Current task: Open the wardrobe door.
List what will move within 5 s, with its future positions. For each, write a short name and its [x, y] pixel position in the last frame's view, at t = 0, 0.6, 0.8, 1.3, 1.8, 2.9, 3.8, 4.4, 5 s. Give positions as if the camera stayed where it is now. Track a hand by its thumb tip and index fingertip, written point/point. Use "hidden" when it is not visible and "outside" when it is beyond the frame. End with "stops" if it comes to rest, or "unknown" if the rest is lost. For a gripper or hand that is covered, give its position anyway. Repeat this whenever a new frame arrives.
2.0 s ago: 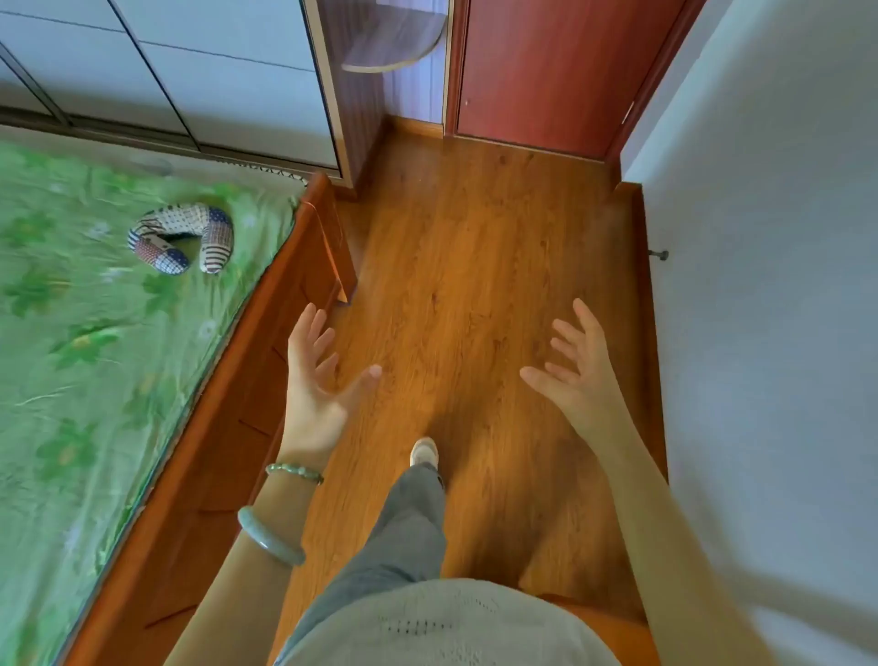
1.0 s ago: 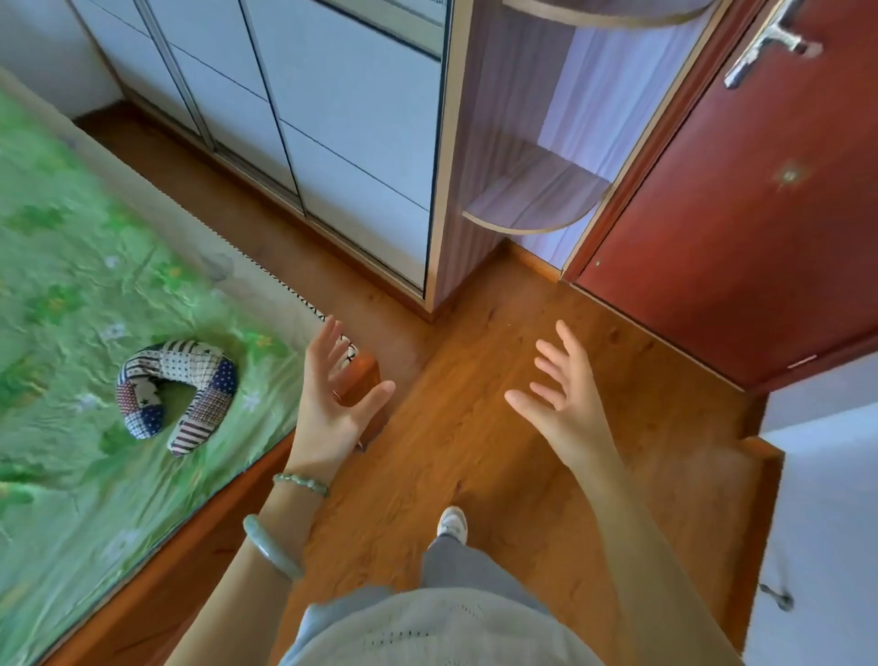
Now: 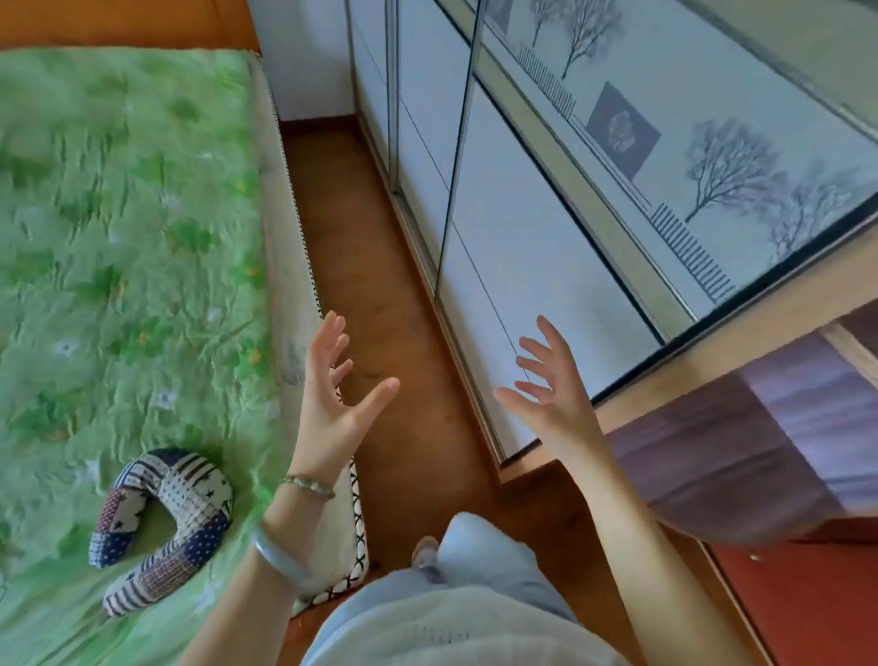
sliding wardrobe door with tree pattern: [434, 103] [434, 103] [434, 103] [434, 103] [434, 103] [531, 22] outside outside outside
left hand: [397, 379]/[340, 313] [353, 154]/[296, 120] [354, 109]/[304, 77] [334, 39]/[302, 8] outside [453, 7]/outside outside outside outside
right hand: [491, 387]/[532, 315] [425, 156]/[446, 112] [414, 114]/[432, 71] [388, 46]/[413, 20] [381, 8]/outside [467, 18]/outside outside outside outside

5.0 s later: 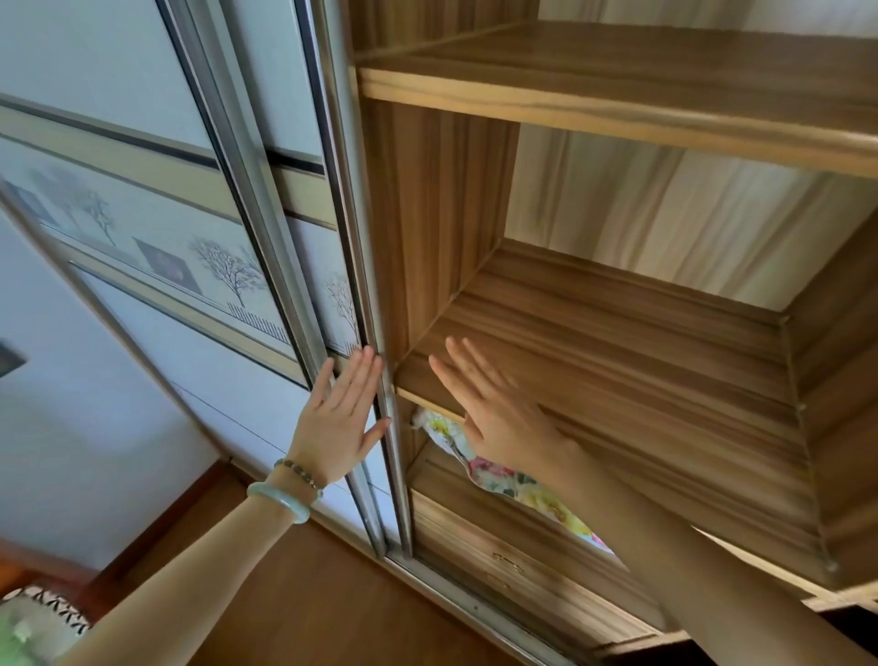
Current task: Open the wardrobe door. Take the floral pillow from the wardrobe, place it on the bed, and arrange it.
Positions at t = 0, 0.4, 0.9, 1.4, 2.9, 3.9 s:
sliding wardrobe door with tree pattern: [322, 261] [298, 240] [357, 382] stops
floral pillow: [505, 481] [505, 481] [505, 481] [505, 481] [536, 510] [545, 489]
left hand: [389, 411]/[372, 357] [367, 403]/[348, 347] [418, 452]/[415, 393] [474, 549]/[464, 488] [474, 449]/[462, 405] [481, 424]/[469, 413]
right hand: [468, 416]/[436, 355] [457, 425]/[444, 361] [500, 495]/[493, 426] [565, 585]/[573, 523] [621, 542]/[653, 512] [628, 495]/[641, 500]

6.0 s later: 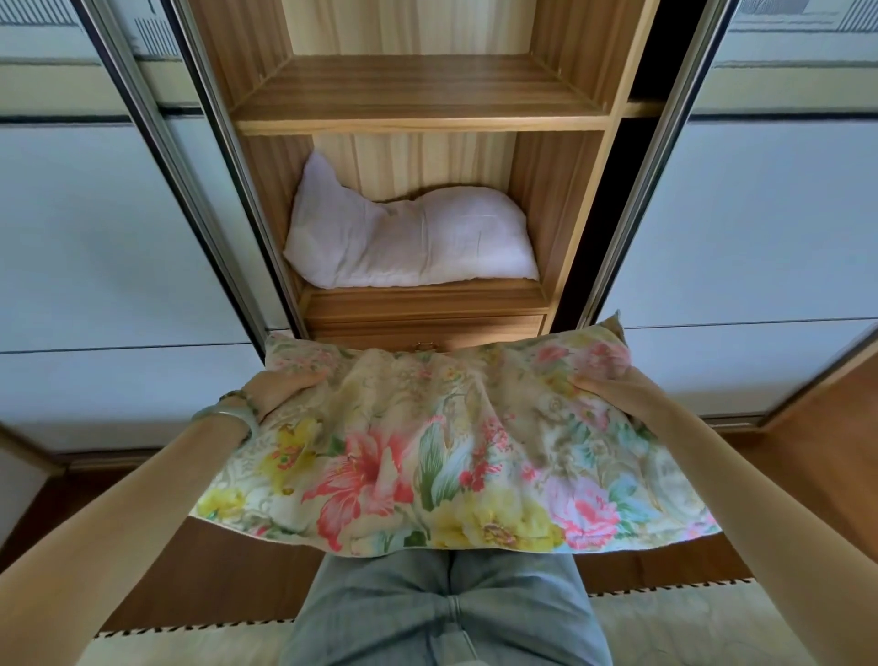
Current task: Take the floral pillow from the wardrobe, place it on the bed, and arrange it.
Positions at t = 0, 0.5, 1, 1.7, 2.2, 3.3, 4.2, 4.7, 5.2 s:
floral pillow: [453, 439] [428, 406] [384, 317] [80, 474] outside hidden hidden hidden hidden
left hand: [329, 370]/[307, 383] [279, 372]/[256, 380] [156, 367]/[120, 397] outside unknown
right hand: [564, 379]/[576, 378] [557, 346]/[576, 323] [503, 228]/[503, 195] [139, 265]/[131, 233] outside outside unknown

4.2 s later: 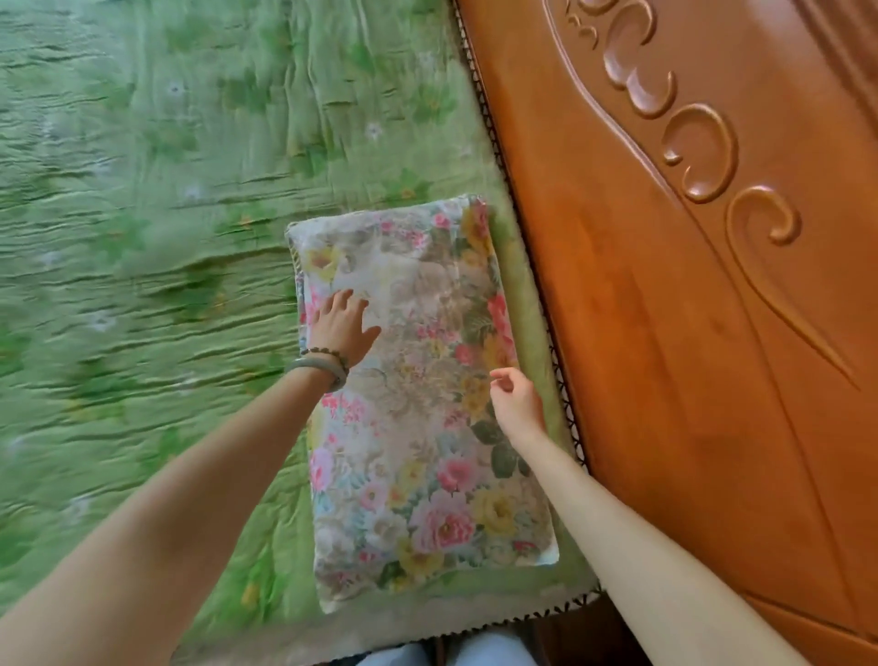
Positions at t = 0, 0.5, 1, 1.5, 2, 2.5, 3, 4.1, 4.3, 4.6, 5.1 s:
floral pillow: [414, 391] [410, 364] [406, 316] [403, 307] [400, 297] [403, 298] [404, 310] [407, 357] [408, 367] [409, 374] [409, 376]
left hand: [377, 326]/[362, 299] [307, 270]/[285, 256] [304, 221]/[300, 232] [340, 212]/[337, 212] [335, 199]/[334, 204] [331, 195]/[325, 194] [279, 238]/[277, 252] [296, 333]/[301, 357] [314, 388]/[318, 401] [291, 413]/[298, 421] [302, 473]/[302, 482]
right hand: [499, 385]/[489, 377] [469, 234]/[475, 238] [455, 198]/[463, 202] [418, 194]/[426, 198] [424, 196]/[425, 194] [424, 182]/[426, 183] [481, 206]/[497, 207] [513, 302]/[511, 318] [503, 346]/[502, 363] [522, 364]/[528, 387] [539, 440]/[548, 459]

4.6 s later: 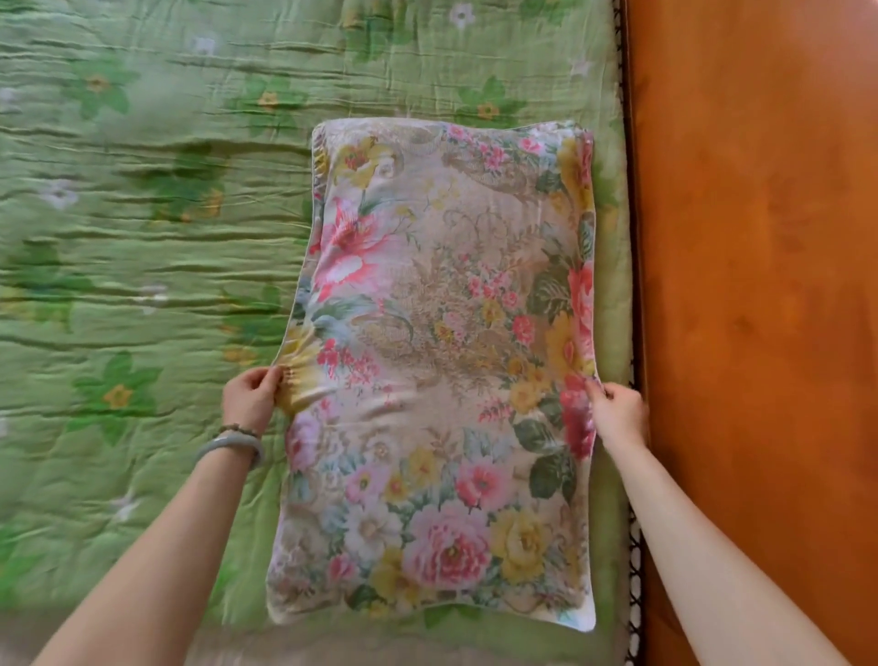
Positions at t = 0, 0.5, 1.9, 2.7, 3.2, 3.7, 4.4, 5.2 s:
floral pillow: [442, 360] [443, 364] [437, 362] [441, 355] [447, 346] [450, 332] [448, 319] [443, 319]
left hand: [277, 369]/[284, 379] [275, 448]/[273, 461] [345, 538]/[313, 490] [421, 444]/[408, 390] [429, 378]/[421, 337] [434, 271]/[422, 237] [428, 172]/[412, 139] [409, 274]/[388, 236]
right hand: [591, 379]/[593, 411] [590, 484]/[600, 516] [469, 556]/[490, 493] [455, 423]/[479, 369] [453, 373]/[470, 338] [449, 278]/[468, 247] [457, 180]/[477, 151] [468, 266]/[488, 226]

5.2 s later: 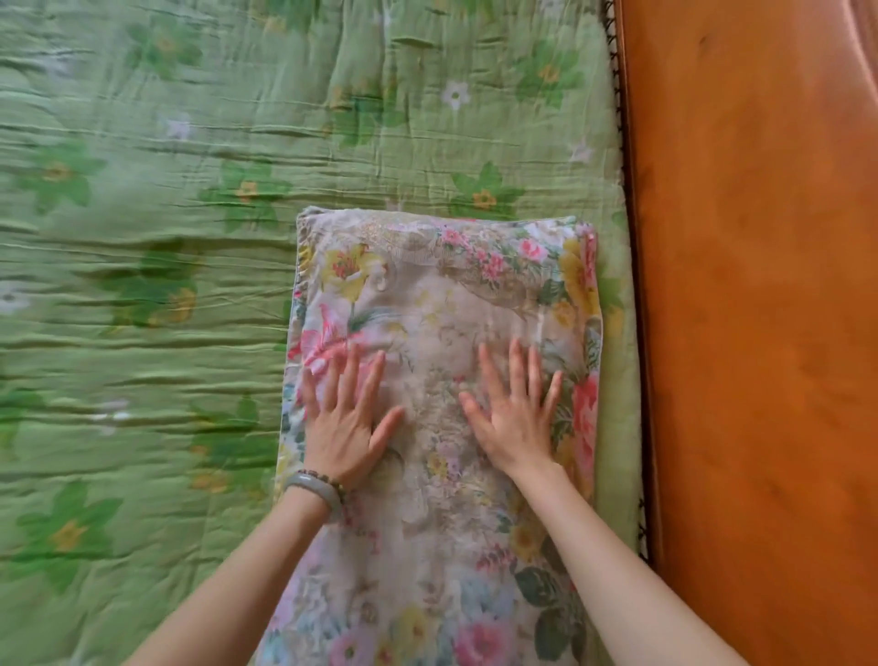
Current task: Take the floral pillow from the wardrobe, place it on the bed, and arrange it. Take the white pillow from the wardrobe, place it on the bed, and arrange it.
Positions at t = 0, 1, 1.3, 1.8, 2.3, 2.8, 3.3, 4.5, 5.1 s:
floral pillow: [439, 453] [438, 446] [439, 450] [434, 467] [435, 465] [434, 484] [435, 488] [430, 502] [430, 502]
left hand: [400, 404]/[377, 352] [433, 340]/[420, 297] [408, 392]/[389, 344] [414, 438]/[402, 385] [346, 497]/[321, 440] [415, 583]/[416, 523] [288, 632]/[266, 563] outside/[240, 610] unknown
right hand: [466, 390]/[487, 342] [431, 348]/[436, 301] [470, 383]/[483, 337] [423, 427]/[428, 374] [518, 467]/[535, 421] [414, 580]/[413, 525] [557, 570]/[578, 517] outside/[566, 609] unknown

